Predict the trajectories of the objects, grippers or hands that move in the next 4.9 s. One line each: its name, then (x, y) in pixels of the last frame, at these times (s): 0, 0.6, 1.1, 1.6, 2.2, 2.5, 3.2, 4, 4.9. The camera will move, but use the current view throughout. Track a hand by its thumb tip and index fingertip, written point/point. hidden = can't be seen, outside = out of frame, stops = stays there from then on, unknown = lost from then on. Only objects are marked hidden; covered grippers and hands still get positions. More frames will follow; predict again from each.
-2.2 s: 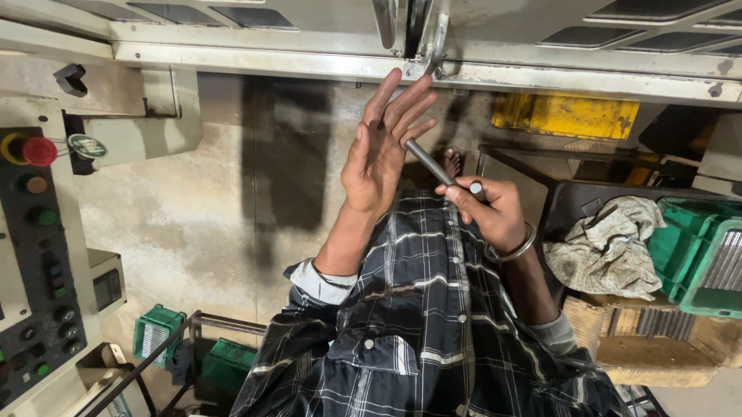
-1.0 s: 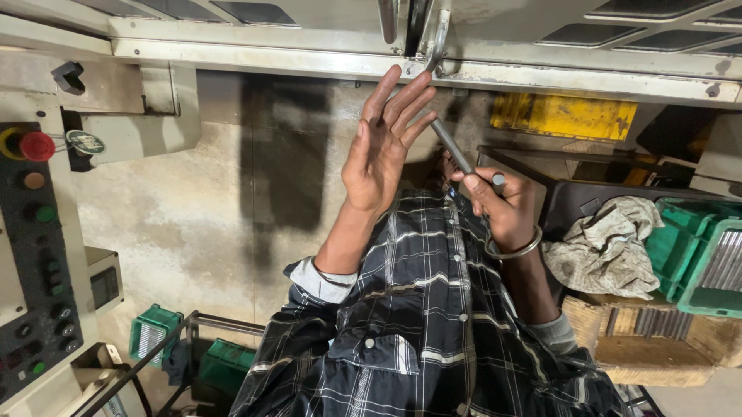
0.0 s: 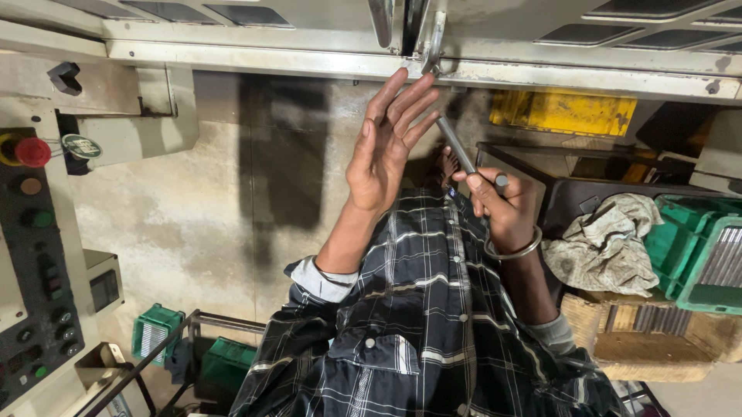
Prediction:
short steel rod: (457, 146) (445, 155) (470, 138) (460, 143) (462, 144) (454, 152) (449, 158) (447, 161) (467, 189)
short steel rod: (500, 183) (489, 189) (510, 180) (503, 184) (503, 184) (500, 187) (497, 191) (495, 192) (467, 200)
left hand: (367, 123)/(403, 73) (394, 128)/(438, 89) (401, 129)/(444, 104) (405, 130)/(448, 104) (412, 138)/(445, 103) (433, 137)/(440, 113) (421, 137)/(421, 127) (375, 115)/(389, 147) (462, 190)/(470, 165)
right hand: (473, 175)/(461, 176) (461, 186)/(449, 182) (485, 169)/(470, 170) (475, 176)/(463, 174) (476, 176)/(462, 176) (475, 180)/(458, 184) (470, 185)/(456, 188) (469, 186)/(454, 189) (442, 197)/(449, 174)

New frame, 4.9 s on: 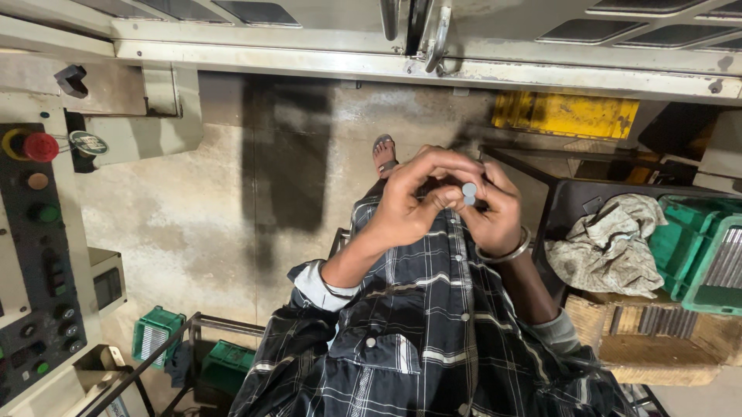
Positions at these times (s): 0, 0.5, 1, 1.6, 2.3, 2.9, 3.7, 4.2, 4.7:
short steel rod: (470, 189) (481, 188) (475, 183) (478, 177) (471, 181) (475, 187) (475, 190) (440, 179) (344, 147)
short steel rod: (470, 200) (494, 200) (490, 197) (492, 192) (485, 188) (486, 196) (484, 198) (455, 186) (447, 174)
left hand: (464, 190)/(472, 165) (468, 191)/(474, 152) (453, 173)/(463, 153) (441, 160)/(439, 174) (476, 170)/(475, 119) (474, 166)/(481, 136) (477, 177)/(482, 149) (450, 178)/(462, 165) (317, 112)/(327, 95)
right hand: (444, 197)/(452, 174) (455, 191)/(467, 170) (455, 193)/(464, 176) (457, 188)/(463, 173) (459, 190)/(467, 171) (460, 196)/(466, 177) (456, 200)/(467, 183) (427, 189)/(432, 172) (441, 167)/(451, 125)

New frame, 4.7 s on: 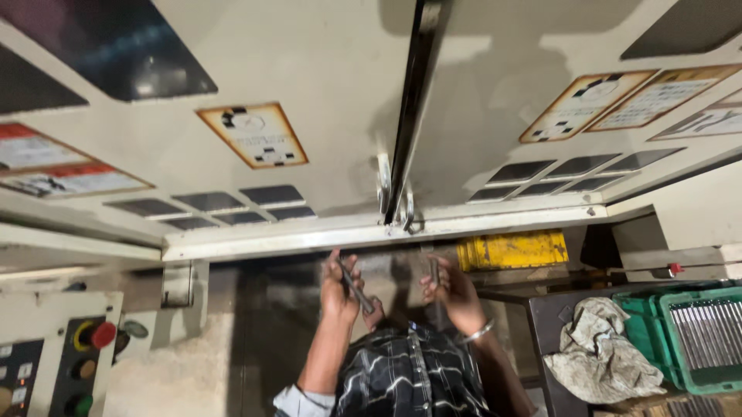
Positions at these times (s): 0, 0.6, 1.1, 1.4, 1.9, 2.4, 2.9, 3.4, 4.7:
short steel rod: (354, 286) (356, 259) (380, 225) (376, 222) (376, 225) (374, 227) stops
short steel rod: (436, 290) (410, 264) (398, 229) hidden hidden hidden hidden hidden hidden
left hand: (331, 263)/(338, 251) (350, 229)/(345, 207) (388, 215)/(389, 203) (392, 219)/(391, 209) (393, 221)/(390, 210) stops
right hand: (430, 285)/(429, 254) (415, 253)/(421, 231) (375, 240)/(376, 215) (373, 241)/(371, 221) (373, 248)/(371, 227) (375, 247)/(376, 223) (373, 250)/(375, 228) (373, 251)/(373, 233) (374, 252)/(371, 234)

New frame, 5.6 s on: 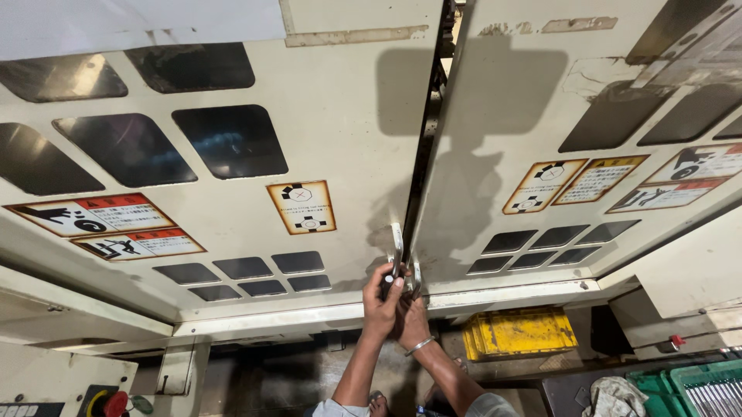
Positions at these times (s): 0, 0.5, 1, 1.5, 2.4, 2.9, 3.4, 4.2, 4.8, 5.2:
short steel rod: (386, 284) (387, 286) (387, 286) (388, 286) (389, 285) (398, 283) (407, 279) stops
left hand: (401, 279)/(400, 266) (403, 280)/(402, 267) (404, 280)/(401, 268) (404, 280)/(402, 268) (404, 280)/(403, 267) (412, 276)/(409, 265) (416, 271)/(411, 258) (423, 279)/(414, 263) (416, 270)/(410, 256) (416, 271)/(409, 255)
right hand: (383, 306)/(380, 290) (382, 303)/(382, 282) (383, 304)/(384, 284) (384, 304)/(388, 283) (386, 301)/(386, 284) (390, 306)/(391, 284) (402, 308)/(398, 295) (404, 305)/(400, 280) (396, 302)/(397, 287) (392, 305)/(394, 295)

